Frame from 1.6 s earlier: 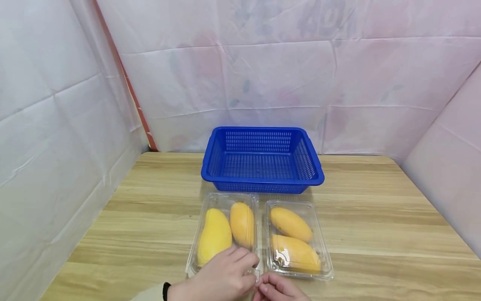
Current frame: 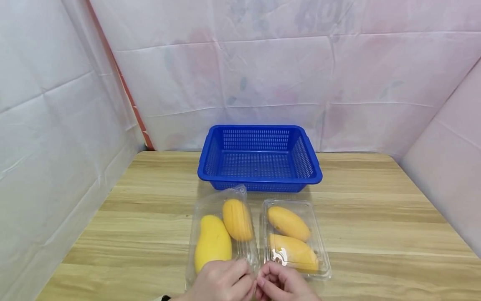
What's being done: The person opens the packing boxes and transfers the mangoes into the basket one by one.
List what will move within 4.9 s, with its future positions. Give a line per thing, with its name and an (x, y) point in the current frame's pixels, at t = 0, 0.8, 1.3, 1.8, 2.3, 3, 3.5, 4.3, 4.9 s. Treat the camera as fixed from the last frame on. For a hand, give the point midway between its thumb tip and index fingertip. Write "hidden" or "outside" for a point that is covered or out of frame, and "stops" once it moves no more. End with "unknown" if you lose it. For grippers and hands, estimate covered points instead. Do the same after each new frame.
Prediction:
small orange-yellow mango: (238, 220) (245, 218) (244, 214) (243, 212) (244, 213) (246, 215) (245, 216) stops
left hand: (257, 289) (261, 286) (257, 278) (253, 275) (251, 276) (252, 270) (247, 192) (256, 195) (252, 193)
right hand: (265, 290) (267, 286) (264, 279) (262, 277) (262, 278) (263, 283) (263, 285) (261, 286) (265, 276)

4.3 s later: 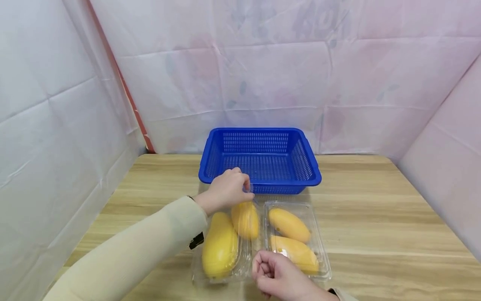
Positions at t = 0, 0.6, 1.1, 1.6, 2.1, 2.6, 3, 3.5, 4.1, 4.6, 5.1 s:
right hand: (264, 286) (267, 276) (267, 194) (257, 194) (259, 196) stops

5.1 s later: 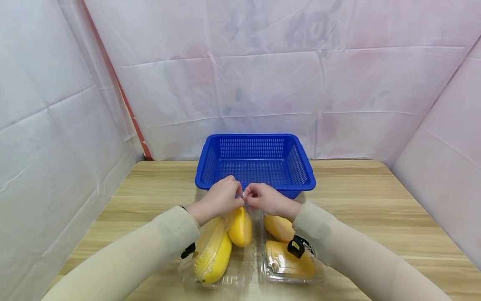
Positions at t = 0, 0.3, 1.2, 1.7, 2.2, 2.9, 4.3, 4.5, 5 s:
clear plastic clamshell box: (218, 240) (219, 240) (222, 239) (220, 239) (218, 239) (213, 238) (202, 241) stops
left hand: (246, 202) (246, 201) (232, 187) (225, 183) (218, 179) (206, 176) (182, 178) (178, 179) (171, 184)
right hand: (252, 202) (253, 202) (261, 203) (264, 206) (267, 209) (269, 211) (272, 213) stops

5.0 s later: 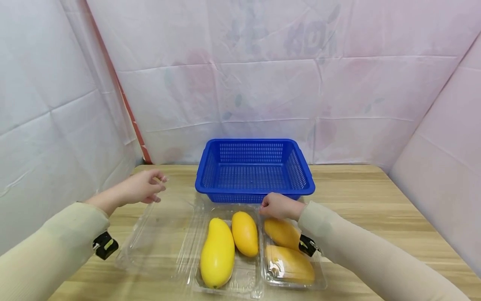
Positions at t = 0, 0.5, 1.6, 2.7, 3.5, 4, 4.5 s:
left hand: (171, 188) (163, 195) (157, 205) (156, 215) (160, 217) (181, 203) (242, 231)
right hand: (272, 216) (270, 217) (273, 212) (313, 187) (295, 246) (297, 255) unknown

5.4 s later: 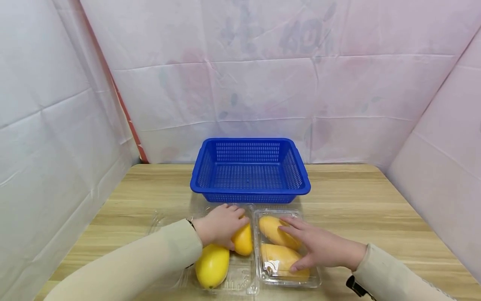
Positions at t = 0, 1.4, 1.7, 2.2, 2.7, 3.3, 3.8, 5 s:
small orange-yellow mango: (241, 234) (241, 232) (240, 232) (234, 231) (228, 226) (224, 221) (220, 217) (216, 207)
left hand: (249, 238) (249, 237) (248, 235) (241, 237) (234, 233) (229, 230) (226, 224) (223, 214)

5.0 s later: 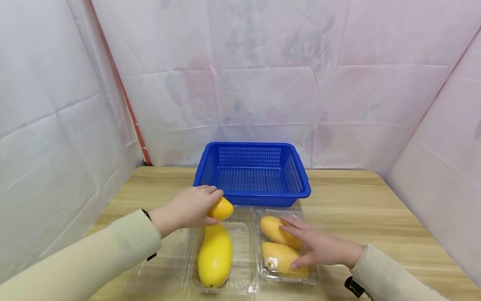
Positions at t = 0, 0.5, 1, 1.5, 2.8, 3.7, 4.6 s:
small orange-yellow mango: (219, 207) (217, 199) (218, 190) (219, 183) (223, 172) (226, 164) (227, 159)
left hand: (225, 215) (224, 207) (225, 197) (225, 191) (230, 177) (233, 169) (234, 164)

